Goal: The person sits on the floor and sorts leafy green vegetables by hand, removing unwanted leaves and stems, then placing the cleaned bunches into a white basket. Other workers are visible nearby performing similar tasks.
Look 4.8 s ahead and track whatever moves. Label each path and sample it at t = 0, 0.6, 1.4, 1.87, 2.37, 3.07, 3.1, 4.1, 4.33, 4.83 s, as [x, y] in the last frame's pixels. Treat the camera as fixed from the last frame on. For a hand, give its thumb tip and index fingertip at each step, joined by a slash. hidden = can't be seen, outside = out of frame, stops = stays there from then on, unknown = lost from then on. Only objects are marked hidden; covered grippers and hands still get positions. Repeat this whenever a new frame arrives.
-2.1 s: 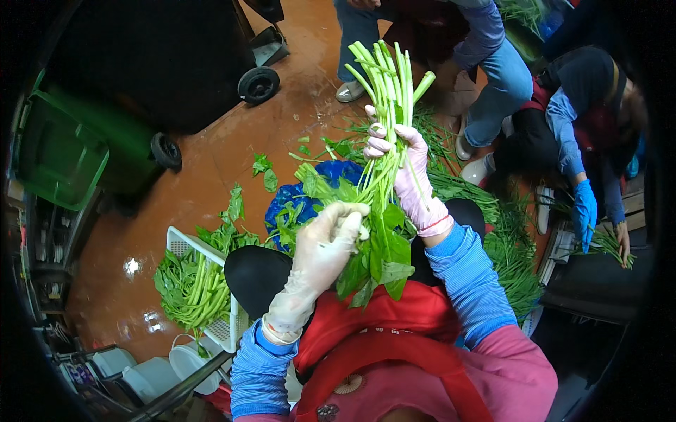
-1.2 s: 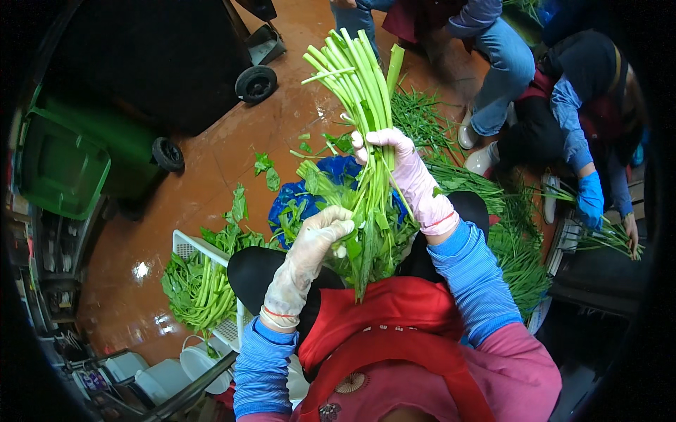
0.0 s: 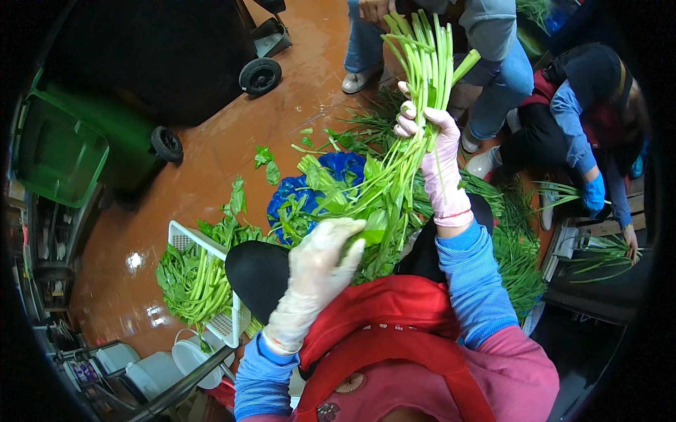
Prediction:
loose bunch of water spinach: [414, 148] [389, 156] [390, 155] [388, 157] [384, 160] [384, 160] [385, 160] [365, 166] [365, 167] [368, 173]
left hand: [358, 240]/[360, 225] [338, 224]/[337, 216] [370, 228]/[362, 213] [366, 220]/[364, 209] [343, 207]/[344, 206] [370, 229]/[362, 207] [371, 228]/[363, 207] [346, 223]/[343, 212] [340, 225]/[343, 210] [343, 222]/[343, 222]
right hand: [431, 110]/[400, 86] [388, 132]/[368, 111] [398, 126]/[369, 112] [394, 125]/[365, 109] [388, 130]/[360, 114] [386, 130]/[360, 114] [386, 129]/[361, 113] [354, 154]/[350, 150] [354, 151]/[350, 149] [368, 143]/[352, 148]

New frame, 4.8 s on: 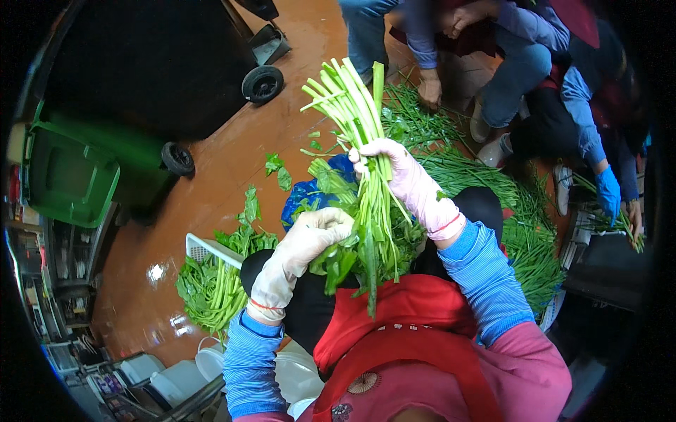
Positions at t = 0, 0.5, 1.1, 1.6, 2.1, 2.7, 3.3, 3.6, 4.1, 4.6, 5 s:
loose bunch of water spinach: [373, 177] [372, 175] [361, 174] [390, 167] [391, 168] [389, 166] [387, 169] [382, 171] stops
left hand: [351, 229]/[351, 228] [367, 226]/[370, 225] [344, 222]/[350, 222] [344, 274]/[344, 255] [315, 246]/[318, 236] [369, 240]/[360, 229] [364, 239]/[360, 229] [364, 241]/[359, 233] [354, 244]/[353, 236] [359, 243]/[360, 240] [357, 239]/[362, 234]
right hand: [370, 147]/[355, 153] [362, 153]/[353, 157] [350, 164]/[344, 153] [391, 129]/[371, 126] [399, 124]/[367, 112] [394, 126]/[365, 115] [390, 131]/[365, 123] [385, 133]/[364, 129] [383, 134]/[365, 133] [380, 138]/[362, 142] [378, 141]/[360, 147]

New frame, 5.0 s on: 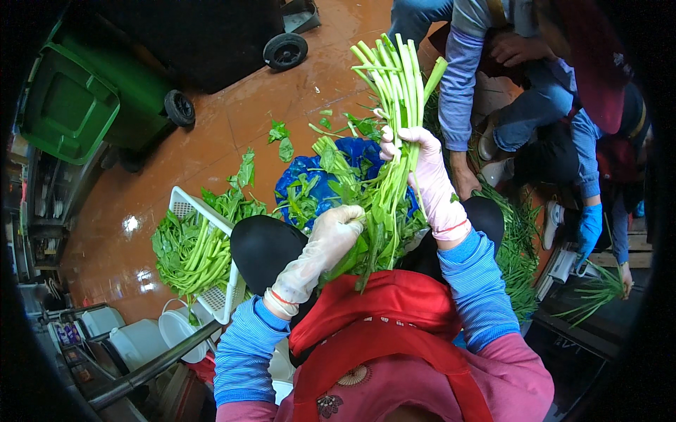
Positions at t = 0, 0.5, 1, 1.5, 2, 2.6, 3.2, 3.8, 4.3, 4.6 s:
loose bunch of water spinach: [399, 160] [412, 160] [434, 159] [447, 158] [397, 152] [367, 163] [362, 150] [356, 140] [355, 146] [368, 151]
left hand: [360, 223]/[365, 219] [325, 265]/[333, 254] [259, 250]/[275, 230] [335, 204]/[341, 187] [371, 137]/[366, 122] [342, 129]/[352, 123] [336, 116]/[341, 114] [307, 108]/[315, 106] [319, 123]/[335, 118] [333, 113]/[363, 116]
right hand: [407, 129]/[388, 131] [432, 116]/[404, 98] [462, 115]/[430, 84] [474, 121]/[440, 87] [393, 130]/[380, 121] [378, 132]/[367, 130] [363, 124]/[353, 125] [377, 119]/[366, 123] [375, 121]/[355, 123] [369, 128]/[349, 141]

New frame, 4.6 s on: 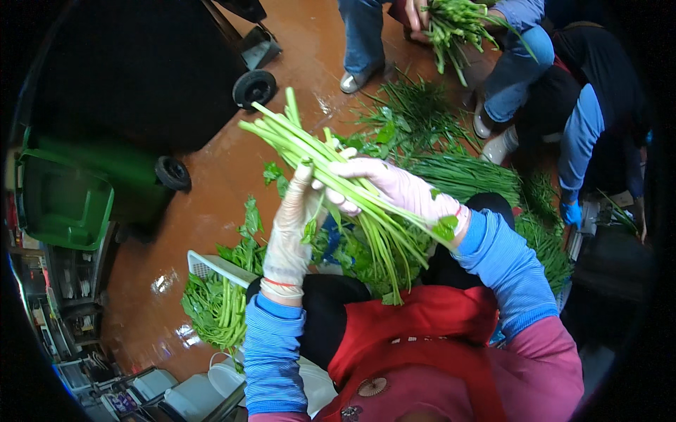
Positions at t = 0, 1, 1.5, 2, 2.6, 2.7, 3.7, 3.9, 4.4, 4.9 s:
loose bunch of water spinach: [349, 188] [325, 187] [321, 188] [281, 172] [249, 162] [252, 164] [252, 181] [256, 180] [252, 175] [253, 172]
left hand: [300, 160]/[336, 147] [269, 153]/[276, 142] [277, 158]/[290, 128] [216, 178]/[210, 163] [203, 193]/[197, 184] [213, 194]/[195, 184] [193, 185]/[195, 177] [198, 190]/[193, 181] [204, 196]/[191, 184] [196, 197]/[191, 188]
right hand: [340, 166]/[325, 185] [316, 194]/[325, 193] [330, 185]/[336, 211] [368, 118]/[357, 129] [317, 216]/[309, 183] [318, 201]/[322, 197] [332, 213]/[327, 218] [334, 226]/[322, 219] [347, 201]/[339, 190] [367, 180]/[363, 181]

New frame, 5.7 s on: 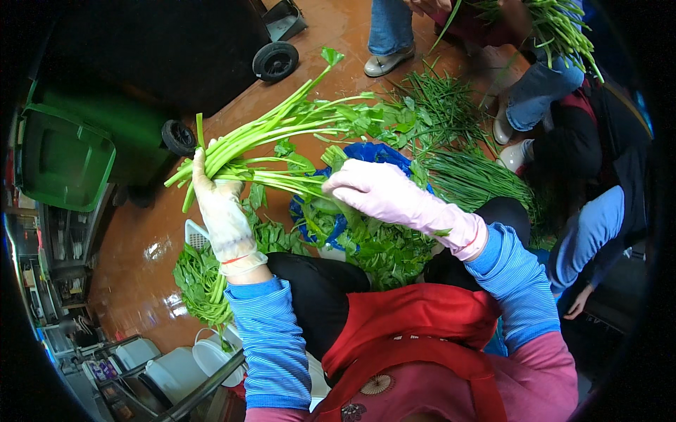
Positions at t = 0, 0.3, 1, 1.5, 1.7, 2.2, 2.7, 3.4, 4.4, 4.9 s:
loose bunch of water spinach: [272, 146] [279, 147] [287, 149] [288, 153] [284, 152] [268, 140] [258, 138] [106, 230] [219, 294] [220, 294]
left hand: [225, 163]/[206, 149] [234, 160]/[214, 142] [233, 145]/[224, 135] [227, 146]/[230, 136] [228, 153]/[218, 138] [219, 173]/[199, 153] [203, 164]/[199, 154] [105, 213]/[94, 201] [262, 292]/[245, 277] [270, 288]/[248, 274]
right hand: [340, 195]/[334, 188] [324, 200]/[320, 191] [334, 182]/[340, 178] [332, 202]/[327, 211] [333, 205]/[328, 214] [368, 157]/[366, 163] [381, 142]/[381, 155] [376, 163]/[380, 170] [380, 177]/[385, 183] [379, 179]/[385, 184]

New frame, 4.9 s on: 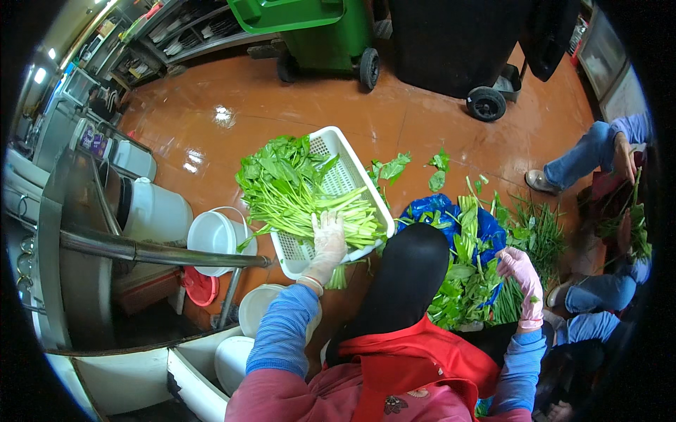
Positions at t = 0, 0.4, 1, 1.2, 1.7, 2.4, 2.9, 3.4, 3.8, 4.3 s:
rubber-banded bunch of water spinach: [467, 234] [467, 234] [467, 234] [470, 240] [463, 244] [509, 217] [513, 221] [513, 223] [516, 226] [518, 227]
left hand: [342, 240]/[339, 213] [326, 234]/[330, 212] [321, 211]/[324, 192] [408, 183]/[411, 170] [501, 191]/[499, 186] [517, 212]/[509, 205] [511, 193]/[512, 193] [508, 212]/[506, 206] [507, 215]/[506, 211] [505, 208]/[506, 204]
right hand: [502, 251]/[497, 257] [501, 253]/[497, 259] [474, 259]/[475, 258] [463, 253]/[469, 250] [452, 248]/[460, 252] [484, 241]/[512, 232] [508, 240]/[502, 233] [518, 238]/[511, 237] [509, 247]/[501, 233] [528, 238]/[517, 230]

